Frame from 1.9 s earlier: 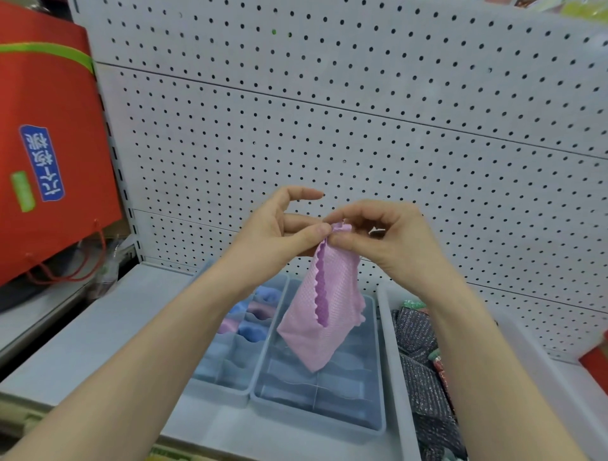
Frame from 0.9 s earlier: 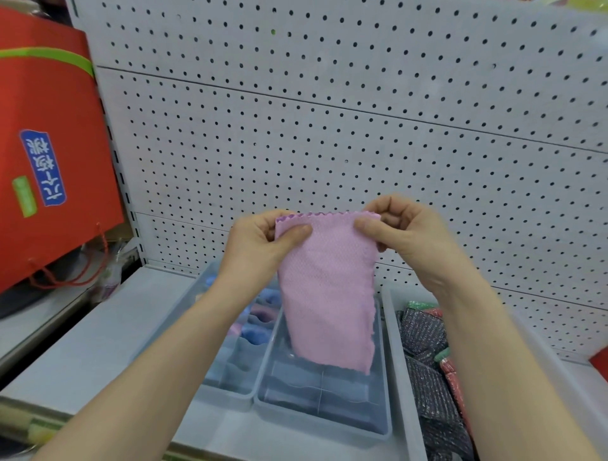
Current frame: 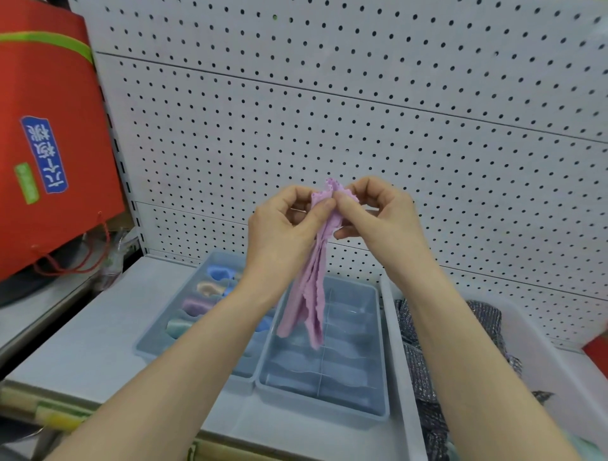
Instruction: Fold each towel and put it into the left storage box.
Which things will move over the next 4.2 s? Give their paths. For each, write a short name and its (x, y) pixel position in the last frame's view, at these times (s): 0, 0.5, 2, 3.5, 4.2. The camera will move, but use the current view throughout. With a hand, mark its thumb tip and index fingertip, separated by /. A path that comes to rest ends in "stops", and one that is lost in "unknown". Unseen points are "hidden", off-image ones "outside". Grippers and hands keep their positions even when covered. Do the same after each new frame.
light pink towel: (312, 266) (308, 267) (323, 267) (290, 249) (289, 256)
left hand: (333, 198)/(328, 204) (334, 216)/(323, 198) (302, 240)/(309, 222) (287, 251)/(285, 239) (285, 257)/(295, 249)
right hand: (337, 195)/(341, 206) (347, 182)/(322, 202) (332, 246)/(322, 241) (311, 251)/(322, 238) (312, 278)/(297, 250)

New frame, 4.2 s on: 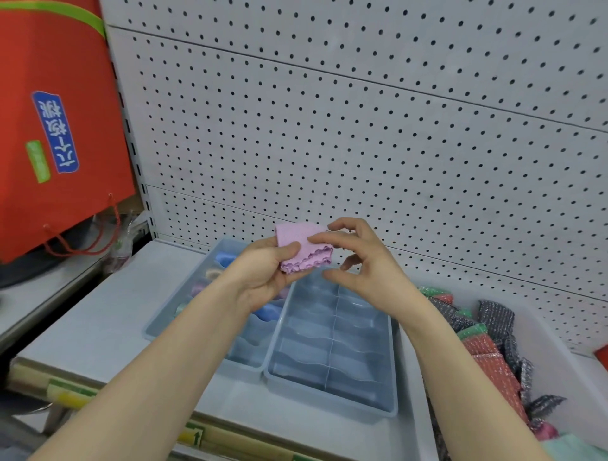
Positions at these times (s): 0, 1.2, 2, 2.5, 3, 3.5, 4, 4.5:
light pink towel: (304, 247) (290, 254) (297, 254) (298, 265) (269, 274) (226, 309) (215, 320) (226, 325)
left hand: (300, 248)/(309, 240) (289, 251)/(299, 248) (305, 260)/(297, 244) (282, 267)/(288, 256) (266, 277)/(269, 267) (182, 315)/(196, 300) (181, 313)/(193, 307) (193, 310)/(203, 305)
right hand: (327, 271)/(313, 241) (318, 265)/(315, 253) (317, 262)/(327, 254) (305, 268)/(305, 265) (277, 270)/(272, 268) (226, 318)/(231, 308) (223, 317)/(226, 316) (283, 312)/(278, 307)

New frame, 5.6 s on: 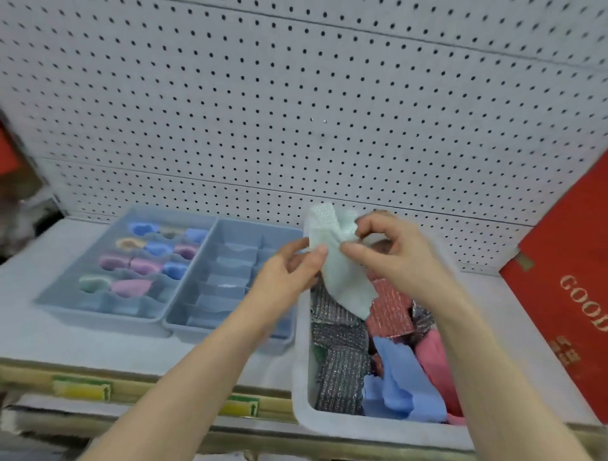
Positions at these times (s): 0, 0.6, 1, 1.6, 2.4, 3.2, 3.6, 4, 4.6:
mint green towel: (340, 259) (290, 225) (265, 209) (236, 223) (209, 212) (212, 213) (222, 215) (208, 188) (237, 244)
left hand: (327, 244)/(318, 244) (241, 161)/(239, 148) (187, 137)/(205, 137) (190, 145)/(194, 148) (159, 124)/(161, 139) (207, 147)/(190, 139) (198, 145)/(184, 131) (174, 121)/(163, 108) (200, 212)/(210, 212)
right hand: (343, 245)/(356, 245) (280, 155)/(281, 157) (256, 120)/(259, 128) (239, 153)/(243, 147) (208, 152)/(222, 146) (205, 124)/(204, 138) (200, 114)/(187, 126) (189, 202)/(187, 194) (217, 200)/(212, 209)

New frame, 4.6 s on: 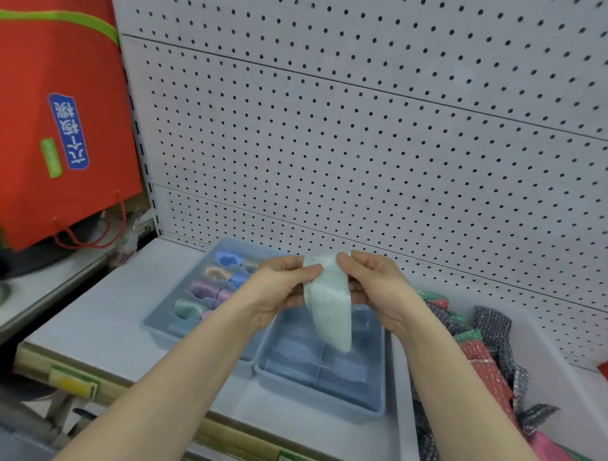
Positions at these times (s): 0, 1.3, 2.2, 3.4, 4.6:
mint green towel: (329, 297) (340, 281) (341, 290) (327, 286) (318, 261)
left hand: (321, 270)/(325, 269) (317, 265)/(327, 239) (323, 240)/(327, 251) (318, 264)/(323, 247) (315, 252)/(317, 249)
right hand: (337, 260)/(327, 266) (341, 244)/(337, 242) (338, 269)/(337, 264) (343, 262)/(334, 251) (326, 261)/(330, 247)

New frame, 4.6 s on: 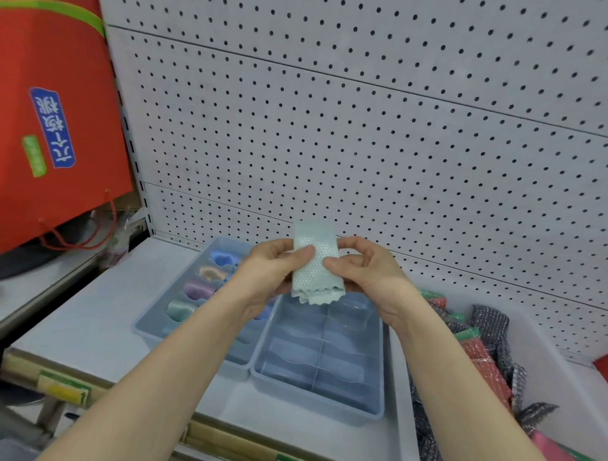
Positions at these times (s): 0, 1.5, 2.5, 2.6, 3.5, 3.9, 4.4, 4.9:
mint green towel: (316, 263) (290, 267) (244, 316) (242, 319) (244, 328) stops
light blue towel: hidden hidden outside outside outside outside (485, 436) (440, 325)
left hand: (312, 253)/(314, 250) (282, 271)/(292, 256) (199, 321)/(211, 311) (201, 319)/(213, 307) (273, 313)/(283, 301) (438, 396)/(440, 386) (512, 409)/(494, 383) (457, 257)/(460, 264)
right hand: (324, 262)/(328, 247) (300, 282)/(300, 272) (245, 327)/(247, 320) (254, 339)/(254, 329) (345, 335)/(344, 321) outside/(492, 428) (506, 377)/(511, 373) (510, 330)/(509, 325)

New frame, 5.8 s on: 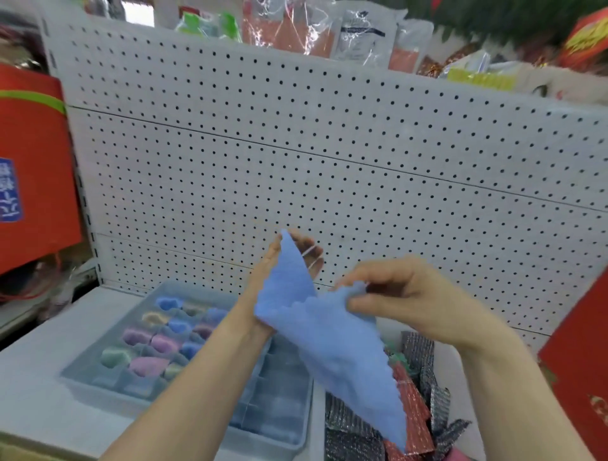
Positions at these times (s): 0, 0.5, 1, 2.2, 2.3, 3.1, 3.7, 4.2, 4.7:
light blue towel: (333, 337) (308, 318) (333, 308) (321, 310) (323, 307) (306, 296) (319, 301) (313, 314) (305, 311)
right hand: (349, 300)/(335, 293) (316, 267)/(312, 243) (357, 250)/(363, 256) (346, 232)/(345, 242) (346, 234)/(342, 243) (323, 295)/(309, 286) (331, 298)/(324, 282) (325, 302)/(331, 267) (327, 333)/(312, 310)

